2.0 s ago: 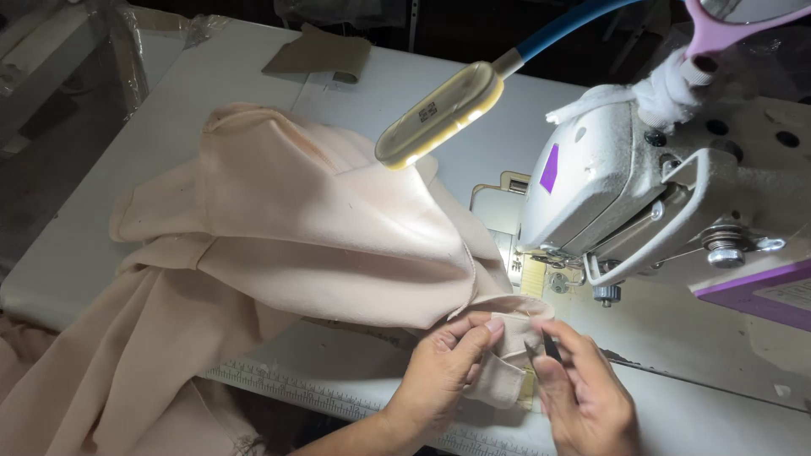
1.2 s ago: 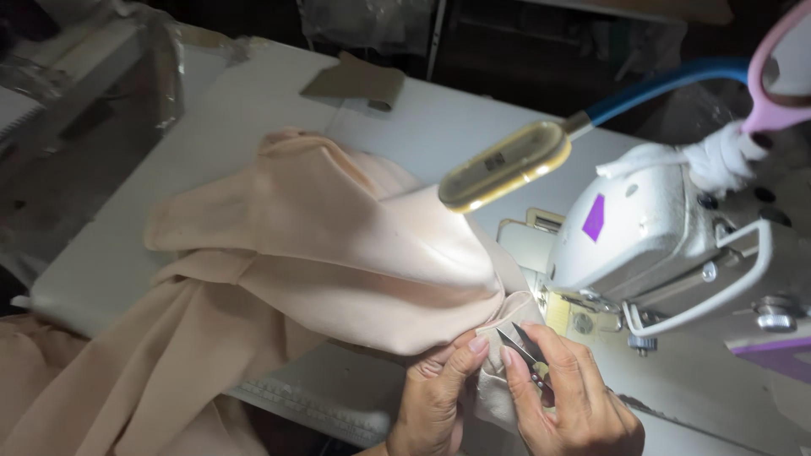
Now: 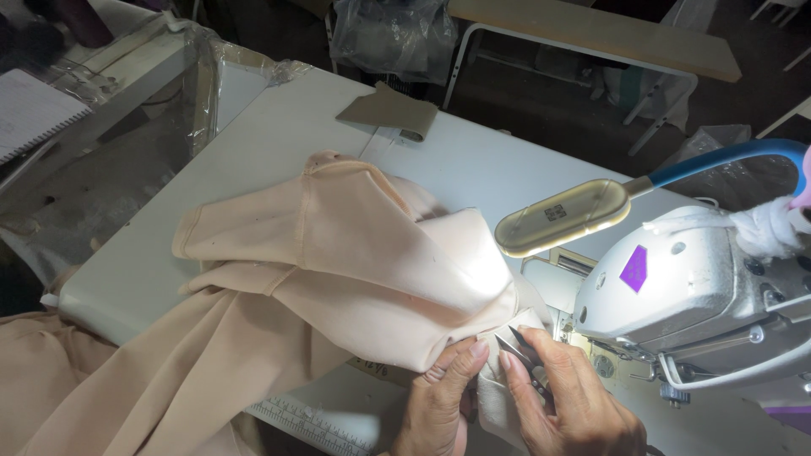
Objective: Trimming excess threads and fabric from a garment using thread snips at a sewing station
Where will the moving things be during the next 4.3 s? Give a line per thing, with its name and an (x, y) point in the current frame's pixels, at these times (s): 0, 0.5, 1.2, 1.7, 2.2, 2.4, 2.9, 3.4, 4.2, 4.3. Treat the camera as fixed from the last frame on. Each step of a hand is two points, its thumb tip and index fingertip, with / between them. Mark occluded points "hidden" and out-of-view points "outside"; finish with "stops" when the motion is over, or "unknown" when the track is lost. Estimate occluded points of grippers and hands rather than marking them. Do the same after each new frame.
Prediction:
dark metal thread snips: (531, 367) (531, 369) (539, 371) (535, 374) (532, 373) (532, 373) (531, 372) (533, 371) (527, 369) (548, 383)
left hand: (486, 349)/(502, 331) (487, 351)/(498, 334) (489, 353)/(502, 339) (490, 355)/(503, 333) (490, 355)/(507, 334) (492, 355)/(507, 335) (492, 355)/(506, 340) (489, 356)/(503, 343) (497, 366)/(506, 359) (492, 362)/(501, 361)
right hand: (520, 349)/(528, 328) (517, 351)/(527, 331) (522, 352)/(532, 336) (518, 353)/(524, 338) (517, 357)/(522, 337) (517, 355)/(522, 335) (517, 352)/(526, 330) (506, 358)/(521, 336) (518, 374)/(521, 344) (529, 374)/(518, 348)

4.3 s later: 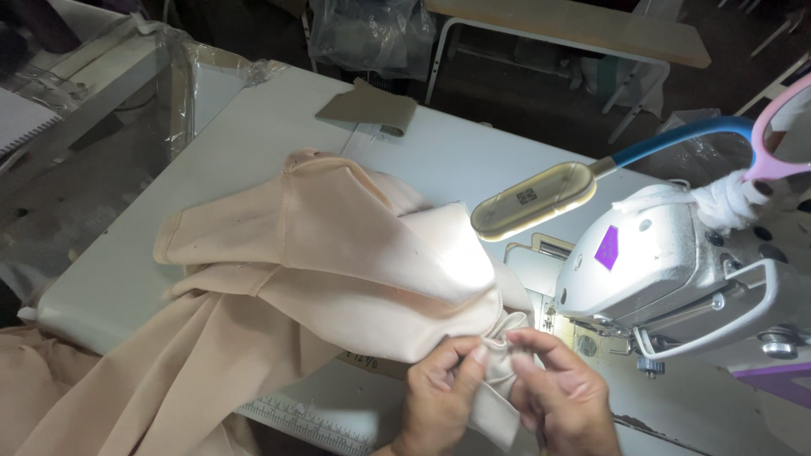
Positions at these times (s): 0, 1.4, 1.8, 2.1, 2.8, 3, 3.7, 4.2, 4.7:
pale pink garment: (319, 279) (336, 278) (332, 281) (330, 283) (338, 285) stops
dark metal thread snips: (537, 370) (596, 425) (560, 441) outside (607, 429) (583, 407) (571, 401) (590, 402) (588, 428)
left hand: (482, 353)/(491, 352) (539, 394)/(548, 372) (528, 392)/(532, 392) (520, 416)/(519, 422) (527, 388)/(533, 380) (523, 390)/(525, 388) (511, 385)/(520, 391) (537, 433)/(525, 389) (540, 426)/(537, 409)
right hand: (518, 363)/(507, 338) (552, 403)/(547, 400) (540, 399)/(540, 389) (534, 439)/(517, 410) (563, 415)/(565, 370) (546, 386)/(535, 390) (537, 392)/(528, 387) (552, 387)/(542, 387) (553, 407)/(547, 412)

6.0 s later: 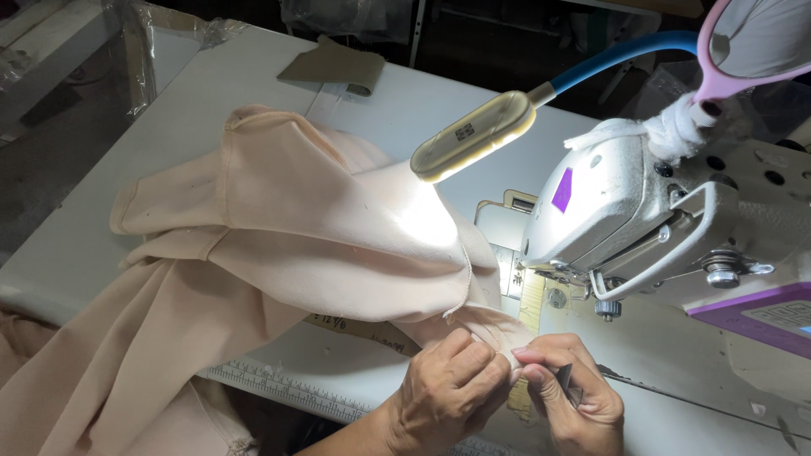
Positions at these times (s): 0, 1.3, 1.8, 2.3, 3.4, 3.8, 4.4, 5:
pale pink garment: (294, 247) (297, 247) (296, 247) (292, 248) (289, 261) (289, 260) (280, 257) (282, 257)
dark metal thread snips: (568, 385) (539, 402) (542, 398) (575, 382) (623, 427) (579, 426) (551, 381) (549, 350)
left hand: (514, 371)/(503, 366) (505, 359)/(499, 358) (514, 366)/(505, 364) (517, 370)/(521, 361) (503, 426)/(516, 418) (510, 401)/(542, 388) (473, 305)/(463, 317) (503, 346)/(477, 349)
right hand: (528, 369)/(515, 362) (531, 361)/(535, 354) (532, 364)/(536, 358) (538, 358)/(531, 358) (592, 406)/(579, 391) (527, 412)/(533, 376) (519, 359)/(502, 329) (508, 344)/(506, 360)

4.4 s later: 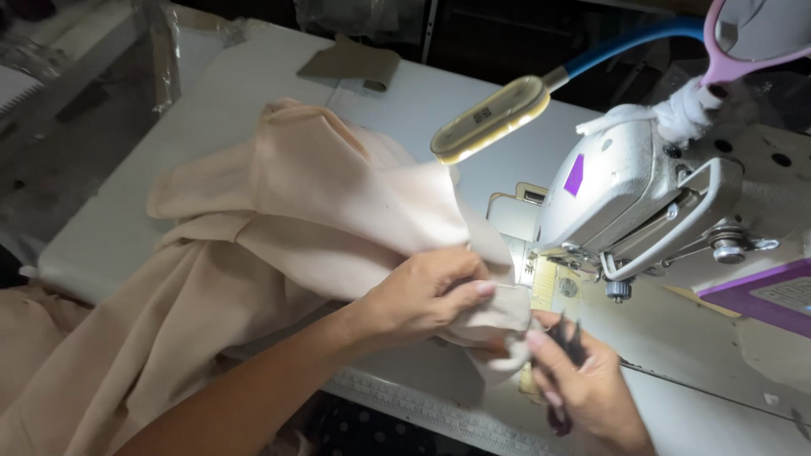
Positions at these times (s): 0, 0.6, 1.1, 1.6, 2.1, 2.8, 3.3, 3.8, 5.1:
dark metal thread snips: (564, 365) (564, 332) (562, 324) (563, 348) (566, 354) (550, 355) (558, 352) (573, 354) (569, 351)
left hand: (488, 287)/(479, 300) (518, 325)/(492, 330) (507, 341)/(502, 337) (498, 342)/(501, 335) (494, 341)/(499, 336) (509, 352)/(501, 344) (510, 342)/(504, 335) (518, 334)/(510, 330) (519, 322)/(485, 323)
right hand: (532, 342)/(515, 315) (522, 327)/(520, 343) (516, 321)/(515, 329) (511, 346)/(513, 329) (513, 336)/(511, 326) (510, 339)/(509, 330) (520, 337)/(511, 315) (535, 339)/(529, 338) (528, 342)/(526, 340)

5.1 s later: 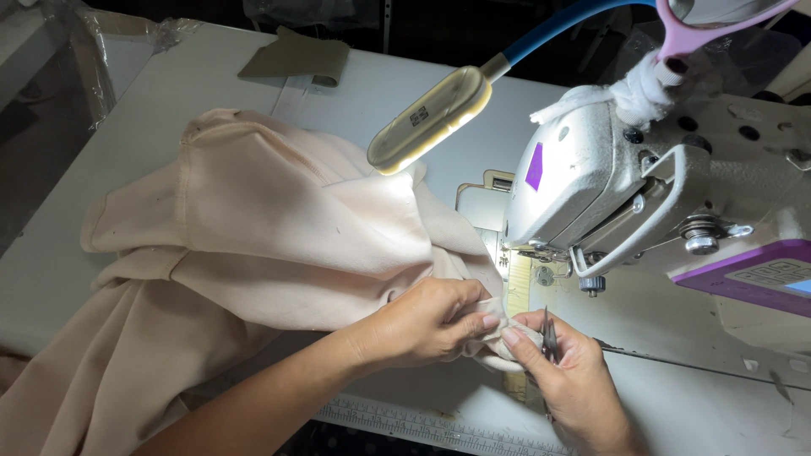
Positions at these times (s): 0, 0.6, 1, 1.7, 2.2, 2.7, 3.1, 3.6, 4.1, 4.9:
pale pink garment: (260, 261) (237, 272) (247, 268) (242, 262) (249, 269) (252, 266) (261, 259) (263, 257) (261, 261) (258, 264)
dark metal thread snips: (549, 345) (516, 369) (548, 367) (537, 349) (618, 309) stops
left hand: (495, 320)/(460, 325) (412, 332)/(383, 334) (503, 333)/(462, 330) (491, 301)/(480, 286) (486, 293)/(483, 271) (470, 277)/(482, 261) (478, 259)/(494, 239) (480, 260)/(495, 241) (489, 298)/(476, 295) (502, 298)/(493, 261)
right hand: (508, 337)/(507, 334) (474, 359)/(470, 368) (508, 350)/(506, 348) (509, 339)/(512, 318) (484, 360)/(496, 315) (483, 358)/(488, 325) (505, 323)/(505, 307) (524, 318)/(510, 306) (522, 331)/(519, 312) (521, 314)/(520, 303)

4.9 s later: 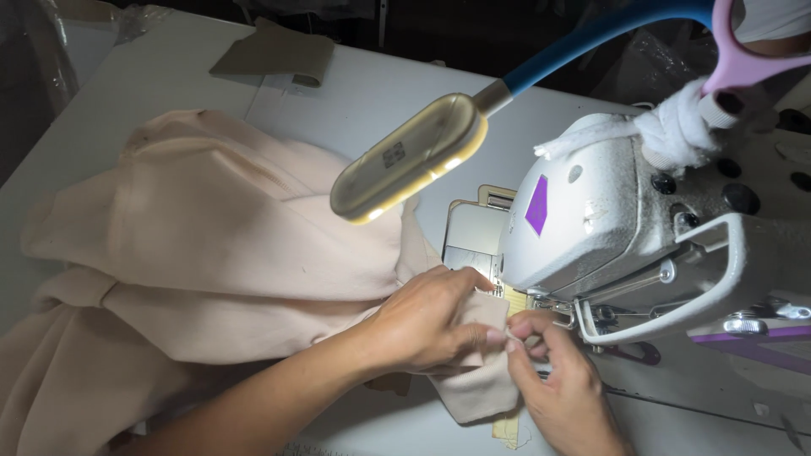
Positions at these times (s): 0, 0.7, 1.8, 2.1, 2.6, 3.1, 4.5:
pale pink garment: (222, 291) (224, 295) (226, 302) (228, 304) stops
left hand: (494, 334)/(486, 289) (497, 316)/(477, 322) (500, 342)/(477, 341) (503, 338)/(498, 341) (504, 356)/(493, 345) (506, 349)/(490, 343) (504, 336)/(478, 345)
right hand: (515, 348)/(514, 336) (521, 343)/(499, 331) (513, 355)/(512, 334) (531, 363)/(545, 342) (519, 355)/(518, 337) (522, 352)/(523, 337) (529, 346)/(516, 330)

